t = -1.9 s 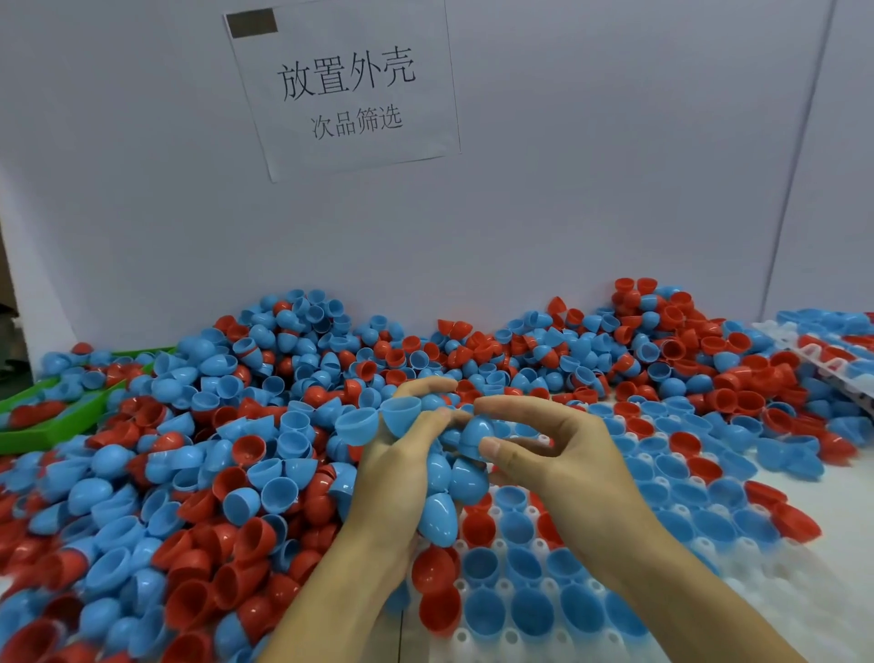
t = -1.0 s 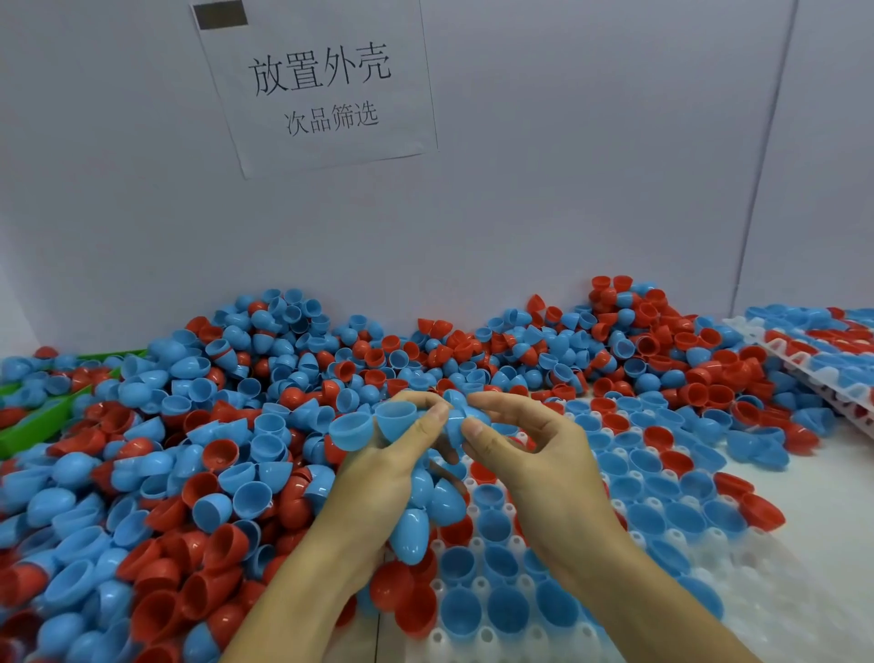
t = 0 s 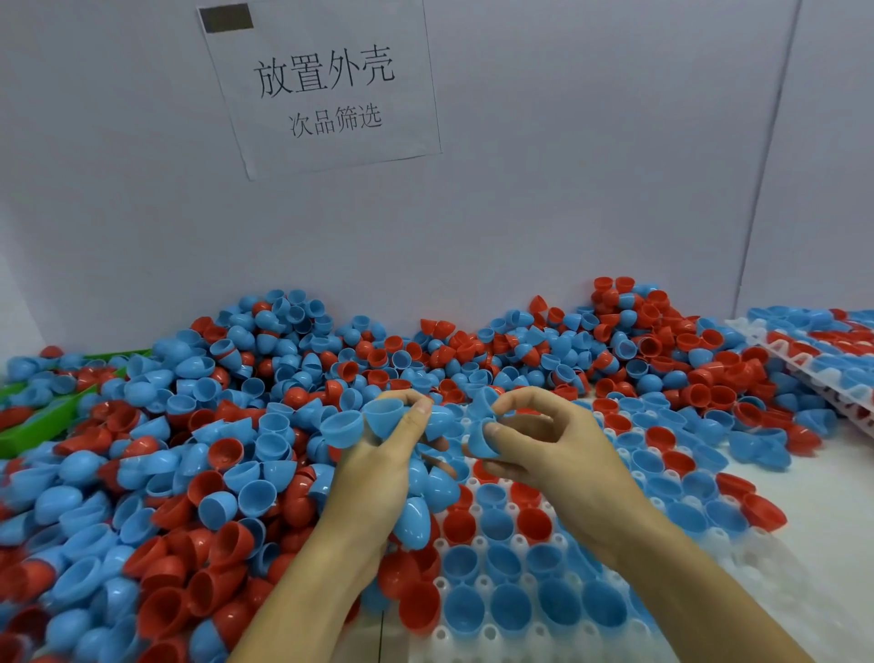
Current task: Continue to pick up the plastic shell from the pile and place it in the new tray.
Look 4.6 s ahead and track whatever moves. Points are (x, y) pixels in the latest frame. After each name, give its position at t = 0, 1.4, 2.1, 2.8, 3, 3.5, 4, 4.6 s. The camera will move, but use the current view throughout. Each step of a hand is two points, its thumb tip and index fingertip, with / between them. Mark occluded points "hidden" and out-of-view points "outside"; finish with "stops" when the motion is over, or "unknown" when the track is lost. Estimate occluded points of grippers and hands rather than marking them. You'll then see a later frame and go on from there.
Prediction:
handful of blue and red plastic shells: (407, 474) (385, 462) (386, 464) (385, 462) (392, 463) (409, 476) (391, 467) (382, 469)
blue plastic shell pair: (482, 424) (719, 565) stops
single blue plastic shell: hidden hidden hidden hidden hidden (465, 413) (487, 409) (331, 77)
left hand: (427, 396)/(438, 410) (394, 381)/(408, 394) (394, 379)/(411, 397) (392, 380)/(408, 398) (405, 382)/(416, 393) (433, 395)/(446, 395) (408, 392)/(421, 400) (392, 392)/(407, 391)
right hand: (478, 425)/(484, 415) (684, 535)/(660, 529) (567, 588)/(535, 543) (561, 582)/(534, 542) (529, 499)/(504, 463) (463, 419)/(453, 394) (493, 410)/(485, 383) (269, 113)/(336, 116)

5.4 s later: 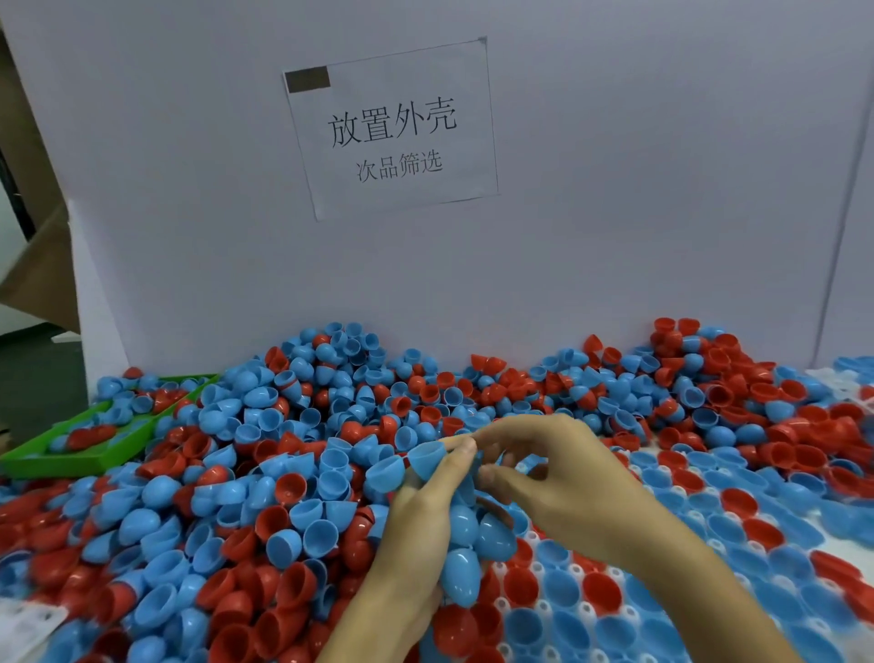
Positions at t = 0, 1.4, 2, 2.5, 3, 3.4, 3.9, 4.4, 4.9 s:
handful of blue and red plastic shells: (455, 524) (464, 530) (464, 536) (432, 511) (436, 516) (436, 516) (435, 515) (417, 521) (423, 509)
blue plastic shell pair: hidden (497, 486) (513, 494) (629, 474) outside outside outside outside outside
blue plastic shell pair: hidden hidden hidden hidden hidden hidden hidden (442, 539) (511, 478)
left hand: (477, 439)/(497, 440) (485, 452)/(498, 465) (488, 454)/(507, 476) (447, 436)/(454, 440) (451, 436)/(459, 450) (450, 436)/(457, 446) (452, 440)/(462, 454) (418, 446)/(427, 476) (433, 445)/(451, 464)
right hand: (476, 466)/(456, 448) (515, 496)/(512, 462) (525, 505)/(500, 477) (638, 488)/(628, 477) outside outside/(826, 645) (551, 516)/(545, 497) (431, 569)/(434, 505) (490, 503)/(502, 456)

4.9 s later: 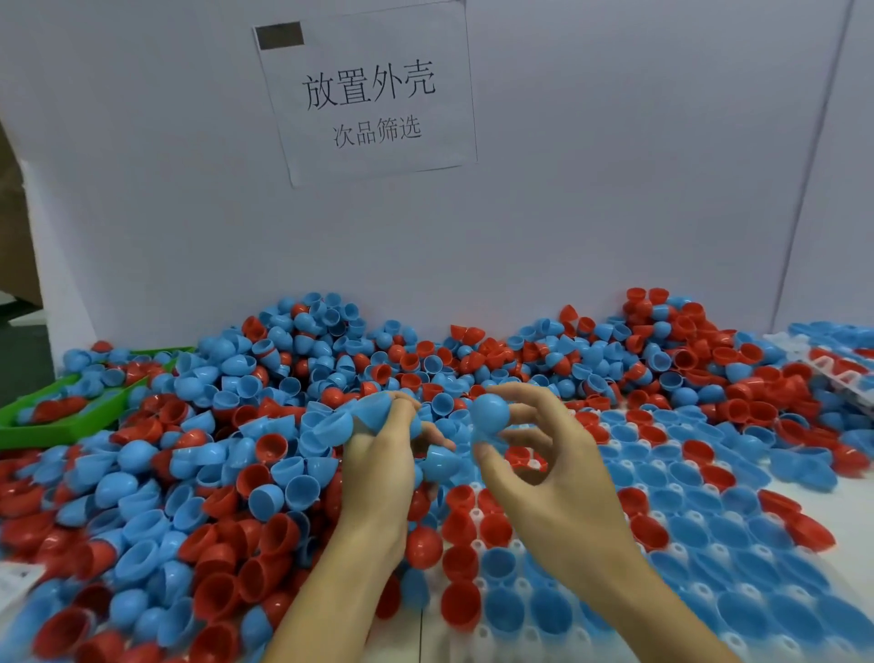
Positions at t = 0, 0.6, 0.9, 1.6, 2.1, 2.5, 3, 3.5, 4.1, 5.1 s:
handful of blue and red plastic shells: (403, 458) (426, 461) (425, 460) (453, 470) (452, 465) (430, 457) (431, 455) (429, 454) (425, 450) (405, 459)
blue plastic shell pair: (488, 424) (490, 430) (485, 443) (512, 480) (512, 438) (730, 450) outside outside outside (812, 604)
left hand: (413, 399)/(430, 414) (452, 413)/(485, 409) (450, 411)/(482, 410) (492, 440)/(515, 445) (479, 434)/(506, 439) (455, 425)/(479, 431) (458, 425)/(485, 431) (456, 421)/(485, 429) (447, 416)/(478, 421) (427, 406)/(446, 403)
right hand: (467, 448)/(479, 403) (462, 462)/(481, 442) (500, 426)/(480, 452) (498, 497)/(499, 476) (499, 446)/(505, 421) (702, 458)/(694, 429) (868, 609)/(869, 601) (850, 599)/(815, 576) (855, 596)/(824, 568) (492, 434)/(497, 433)

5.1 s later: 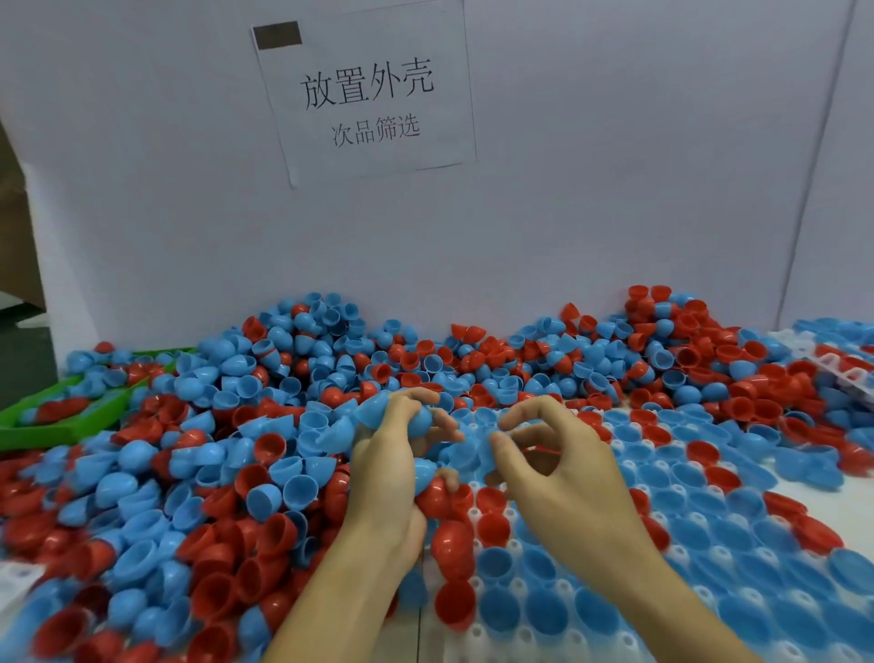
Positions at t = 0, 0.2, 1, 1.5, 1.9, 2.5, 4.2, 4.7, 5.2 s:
handful of blue and red plastic shells: (403, 458) (390, 451) (405, 452) (380, 446) (376, 446) (381, 448) (449, 464) (388, 447) (387, 447)
blue plastic shell pair: (475, 455) (497, 432) (464, 494) (466, 530) (482, 585) (494, 657) (479, 659) stops
single blue plastic shell: hidden hidden hidden hidden hidden hidden (497, 453) (530, 394) (257, 165)
left hand: (425, 405)/(443, 402) (419, 409)/(430, 417) (438, 416)/(453, 432) (410, 411)/(426, 420) (411, 410)/(424, 420) (411, 410)/(425, 419) (508, 433)/(536, 463) (426, 416)/(444, 436) (428, 424)/(443, 445)
right hand: (489, 433)/(494, 432) (524, 427)/(514, 419) (459, 504)/(457, 502) (460, 534)/(448, 522) (460, 586)/(458, 575) (490, 641)/(473, 651) (490, 472)/(486, 434) (518, 406)/(516, 376) (275, 206)/(347, 190)

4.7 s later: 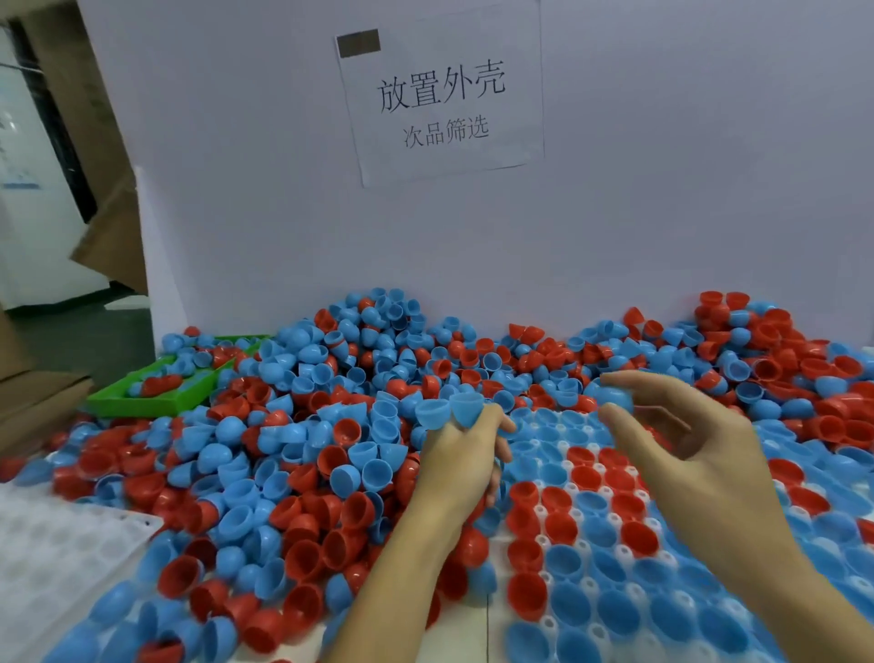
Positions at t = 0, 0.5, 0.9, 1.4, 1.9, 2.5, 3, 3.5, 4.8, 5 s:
handful of blue and red plastic shells: (460, 440) (459, 440) (480, 439) hidden hidden hidden hidden hidden hidden hidden
single blue plastic shell: (613, 399) (360, 173) hidden hidden hidden hidden hidden hidden hidden hidden
blue plastic shell pair: hidden hidden hidden (557, 446) (568, 427) (591, 448) outside stops
red plastic shell pair: hidden hidden hidden hidden hidden hidden hidden (513, 497) (592, 454) (604, 474)
blue plastic shell: hidden hidden hidden hidden hidden hidden hidden (502, 464) (524, 500) (532, 511)
left hand: (497, 414)/(515, 434) (499, 421)/(514, 442) (508, 432)/(522, 462) (563, 450)/(566, 450) (565, 430)/(577, 434) (578, 452)/(594, 448) (554, 425)/(566, 430) (526, 406)/(548, 414) (564, 439)/(585, 431) (576, 456)/(606, 447)
right hand: (599, 410)/(599, 380) (377, 212)/(434, 195) (489, 429)/(475, 374) (566, 451)/(560, 443) (589, 438)/(571, 460) (598, 454)/(584, 435) (656, 639)/(611, 654) (616, 512)/(578, 504) (620, 442)/(597, 423) (607, 482)/(582, 466)

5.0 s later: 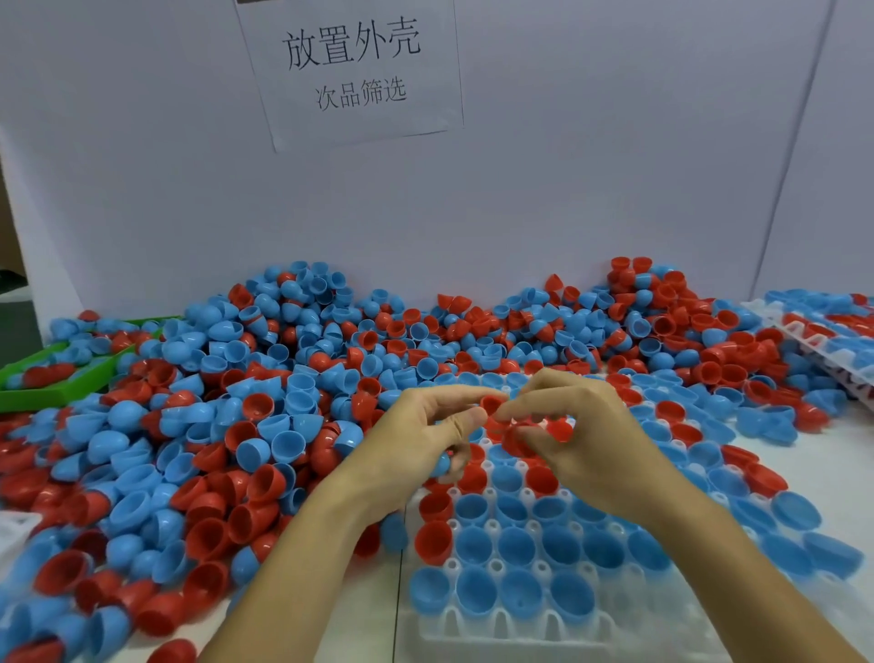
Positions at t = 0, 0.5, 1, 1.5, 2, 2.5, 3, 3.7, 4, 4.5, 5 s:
red plastic shell pair: (507, 424) (616, 495) (646, 598) (647, 598) hidden hidden hidden hidden hidden hidden hidden
blue plastic shell: (440, 465) (435, 452) (430, 443) (423, 476) (514, 534) hidden hidden hidden hidden hidden hidden
bunch of blue and red plastic shells: hidden hidden hidden hidden hidden hidden (387, 334) (396, 340) (393, 324) (379, 316) (378, 305)
left hand: (481, 409)/(508, 398) (464, 397)/(479, 392) (446, 385)/(466, 393) (464, 409)/(481, 471) (526, 537)/(542, 536) (414, 348)/(418, 357) (430, 339)/(397, 301) (430, 351)/(396, 328) (413, 348)/(404, 325) (406, 315)/(395, 316) (410, 284)/(400, 299)
right hand: (511, 431)/(485, 418) (610, 486)/(587, 490) (624, 584)/(575, 581) (564, 406)/(533, 402) (599, 411)/(567, 402) (591, 422)/(567, 415) (591, 441)/(566, 420) (581, 438)/(562, 419) (581, 439)/(560, 422) (582, 444)/(561, 426) (583, 447)/(559, 429)

